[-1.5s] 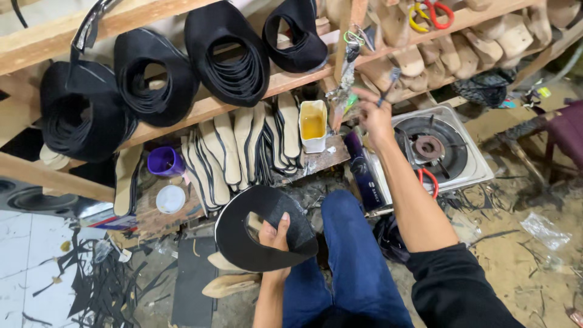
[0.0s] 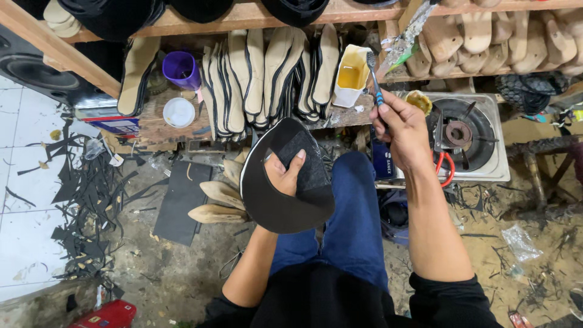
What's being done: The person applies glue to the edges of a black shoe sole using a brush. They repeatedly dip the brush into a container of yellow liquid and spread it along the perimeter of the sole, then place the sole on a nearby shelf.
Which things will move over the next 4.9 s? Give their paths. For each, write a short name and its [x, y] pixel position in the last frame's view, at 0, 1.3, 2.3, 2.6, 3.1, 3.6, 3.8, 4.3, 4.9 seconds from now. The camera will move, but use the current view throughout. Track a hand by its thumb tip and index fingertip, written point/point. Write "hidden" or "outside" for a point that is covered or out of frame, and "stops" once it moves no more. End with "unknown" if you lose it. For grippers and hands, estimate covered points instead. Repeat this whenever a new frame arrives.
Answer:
black shoe upper: [287, 180] [290, 194] [299, 196] [311, 187] [317, 193] [297, 201] [301, 207] [256, 179] [312, 220]
blue and black toothbrush: [376, 87] [396, 90] [393, 97] [387, 91] [372, 87] [363, 94] [360, 97] [384, 113] [365, 178]
left hand: [302, 152]/[301, 142] [311, 162]/[309, 152] [314, 165]/[312, 155] [317, 169]/[314, 156] [312, 176]/[310, 169] [297, 180]/[285, 163] [300, 187]/[291, 179] [299, 173]/[303, 162] [303, 169]/[309, 156]
right hand: [382, 107]/[374, 93] [402, 105]/[381, 109] [399, 104]/[381, 128] [389, 103]/[387, 91] [389, 98]/[378, 84] [355, 85]/[358, 79] [363, 85]/[370, 83] [385, 119]/[386, 113] [366, 182]/[369, 173]

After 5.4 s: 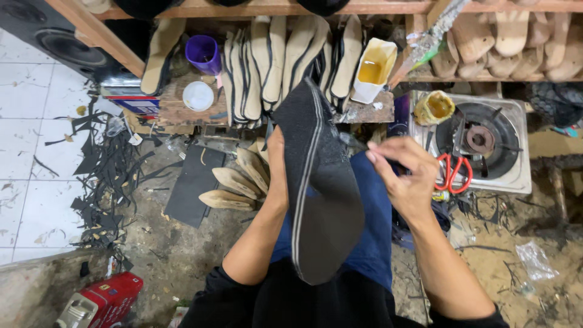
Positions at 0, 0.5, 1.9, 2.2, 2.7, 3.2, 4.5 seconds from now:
black shoe upper: [319, 182] [314, 178] [297, 195] [323, 183] [327, 185] [322, 181] [322, 159]
blue and black toothbrush: [369, 149] [375, 165] [403, 87] [401, 119] [400, 140] [395, 138] [409, 122]
left hand: [304, 131]/[307, 109] [292, 122]/[301, 108] [297, 126]/[301, 116] [334, 142]/[341, 134] [344, 157]/[351, 149] [344, 157]/[348, 147] [348, 150]/[346, 132]
right hand: [371, 154]/[374, 145] [378, 164]/[381, 155] [411, 89]/[417, 92] [405, 128]/[407, 119] [399, 146]/[402, 134] [397, 143]/[400, 132] [409, 138]/[412, 116]

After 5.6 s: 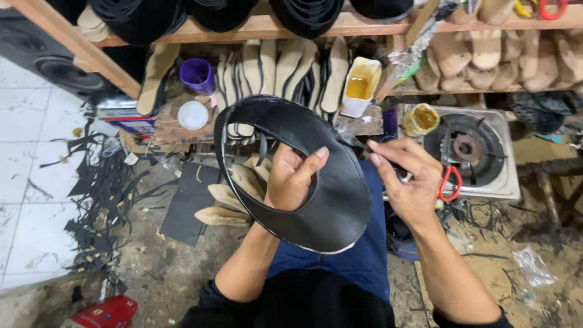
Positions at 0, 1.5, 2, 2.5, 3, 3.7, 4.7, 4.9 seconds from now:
black shoe upper: [296, 173] [270, 152] [281, 160] [275, 162] [254, 163] [258, 185] [260, 176] [243, 175]
blue and black toothbrush: [370, 149] [382, 97] [373, 131] [365, 135] [374, 144] [378, 140] [373, 84] [372, 77]
left hand: [322, 153]/[318, 135] [302, 143]/[306, 134] [325, 153]/[326, 141] [311, 147]/[311, 138] [287, 131]/[291, 126] [296, 147]/[299, 136] [291, 170]/[295, 167] [277, 161]/[283, 154]
right hand: [376, 159]/[375, 144] [390, 95]/[394, 91] [368, 135]/[369, 120] [378, 144]/[380, 130] [381, 151]/[383, 138] [384, 147]/[387, 134] [361, 78]/[364, 75] [383, 72]/[388, 74]

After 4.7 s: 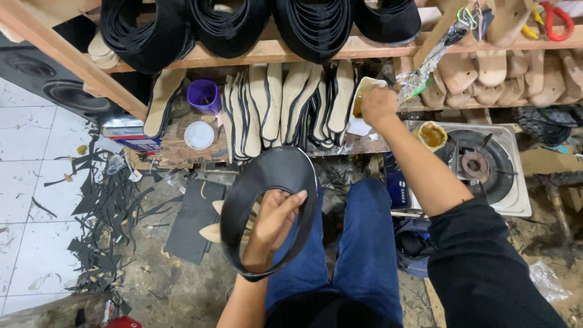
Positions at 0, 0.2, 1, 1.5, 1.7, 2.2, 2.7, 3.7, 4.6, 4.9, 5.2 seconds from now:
black shoe upper: [270, 205] [254, 206] [294, 206] [299, 200] [297, 199] [311, 192] [311, 189] [286, 193] [369, 183] [379, 118] outside
blue and black toothbrush: [381, 108] [380, 100] [383, 161] [371, 181] [374, 182] [377, 185] [368, 206] [375, 175] [510, 115] outside [562, 153]
left hand: [301, 198]/[305, 195] [288, 191]/[294, 183] [340, 196]/[341, 173] [325, 179]/[308, 201] [323, 176]/[307, 198] [317, 172]/[305, 165] [304, 164]/[302, 157] [325, 192]/[324, 164] [295, 186]/[325, 185] [273, 144]/[294, 132] outside
right hand: [368, 100]/[371, 97] [391, 95]/[395, 97] [383, 166]/[387, 152] [376, 188]/[379, 179] [380, 191]/[384, 180] [380, 192]/[385, 180] [375, 214]/[377, 205] [380, 182]/[381, 170] [437, 152]/[509, 76] [559, 123]/outside [492, 156]/[556, 120]

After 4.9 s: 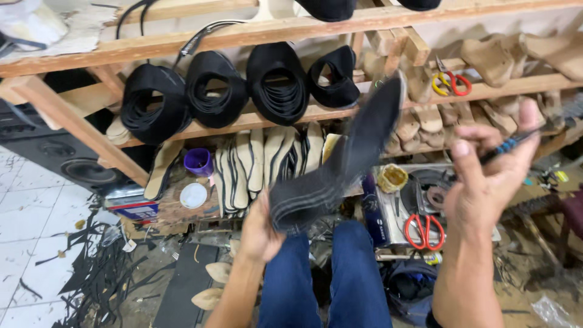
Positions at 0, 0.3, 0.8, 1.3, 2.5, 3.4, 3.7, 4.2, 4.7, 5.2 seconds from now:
black shoe upper: [342, 164] [230, 18] outside [228, 2] hidden hidden hidden hidden hidden hidden
black shoe upper: [332, 78] [332, 78] [332, 78] [338, 73] [294, 234] [298, 252] [290, 250] [299, 249] [280, 247] [284, 246]
blue and black toothbrush: [506, 146] [467, 171] [461, 182] [415, 202] [402, 185] [369, 204] [363, 209] [352, 204] [359, 181] [403, 179]
left hand: [259, 191]/[275, 180] [212, 26]/[234, 6] outside/[237, 4] [343, 98]/[339, 82] [328, 205]/[321, 188] [311, 214]/[315, 209] [311, 215]/[312, 211] [336, 220]/[319, 206] [300, 227]/[291, 206] [294, 226]/[287, 208]
right hand: [443, 148]/[510, 110] [423, 179]/[457, 150] [419, 190]/[446, 161] [385, 213]/[401, 190] [383, 191]/[383, 175] [336, 226]/[348, 189] [332, 235]/[341, 196] [332, 219]/[354, 181] [358, 191]/[358, 180] [407, 182]/[408, 176]

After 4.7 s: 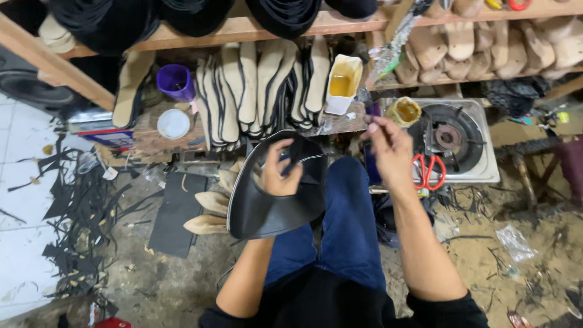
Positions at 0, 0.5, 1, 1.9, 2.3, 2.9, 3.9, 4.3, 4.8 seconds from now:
black shoe upper: [276, 189] [281, 189] [282, 198] [279, 179] [283, 181] [277, 188] [288, 188] [285, 186] [281, 188]
blue and black toothbrush: [372, 118] [418, 116] [414, 115] [333, 173] [314, 179] [315, 189] [322, 187] [321, 171] [323, 188]
left hand: [298, 167]/[290, 143] [292, 166]/[285, 146] [290, 177]/[284, 156] [292, 177]/[293, 159] stops
right hand: [369, 130]/[371, 118] [422, 120]/[424, 113] [426, 112]/[426, 117] [342, 180]/[342, 177] [327, 187]/[324, 185] [325, 192]/[322, 189] [332, 191]/[330, 186] [331, 178]/[332, 175] [330, 195]/[327, 191]

